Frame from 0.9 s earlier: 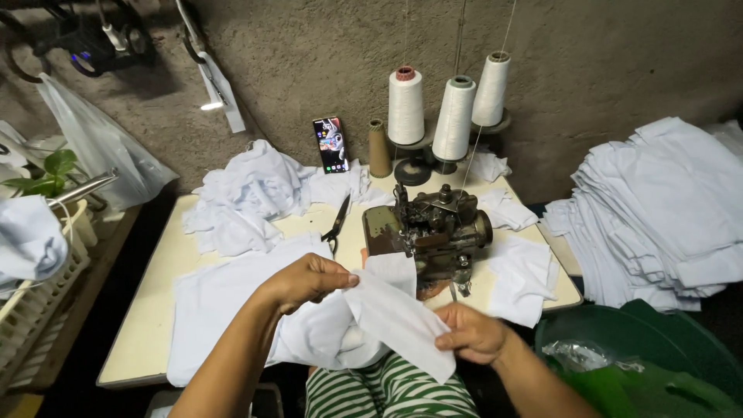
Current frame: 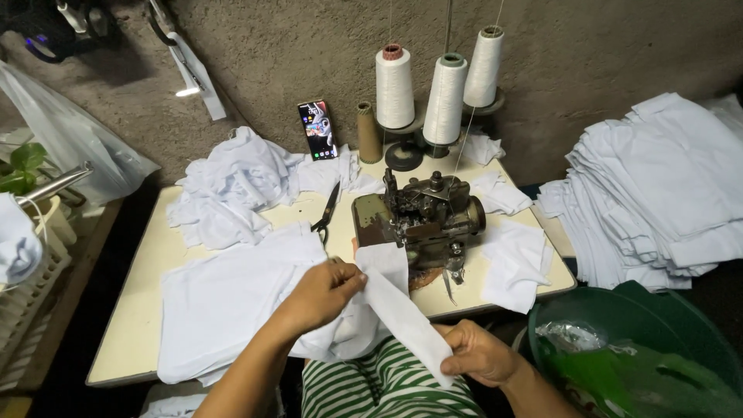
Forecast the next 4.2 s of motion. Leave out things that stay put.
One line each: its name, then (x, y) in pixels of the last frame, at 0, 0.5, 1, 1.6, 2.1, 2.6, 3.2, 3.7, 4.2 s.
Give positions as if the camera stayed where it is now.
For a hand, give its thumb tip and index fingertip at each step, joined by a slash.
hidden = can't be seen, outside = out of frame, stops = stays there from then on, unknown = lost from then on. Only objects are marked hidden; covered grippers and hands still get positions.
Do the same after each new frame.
white fabric strip: (406, 322) (401, 321) (402, 307) (406, 310) (410, 325) (404, 304) (400, 283) (391, 254) (380, 239)
white garment: (345, 331) (345, 331) (345, 331) (345, 331) (332, 296) (334, 282) (333, 270) (332, 259) (328, 251)
left hand: (364, 276)/(346, 295) (382, 281)/(364, 284) (386, 251)/(382, 250) (390, 252)/(382, 245) (424, 281)/(402, 249) (396, 284)/(405, 264) (405, 282)/(405, 258) (378, 281)/(403, 256) (394, 275)/(407, 258)
right hand: (440, 367)/(432, 367) (426, 370)/(425, 375) (424, 355)/(424, 364) (416, 361)/(430, 374) (411, 354)/(413, 345) (409, 342)/(411, 325) (422, 268)/(407, 255) (421, 271)/(410, 263) (415, 274)/(409, 267)

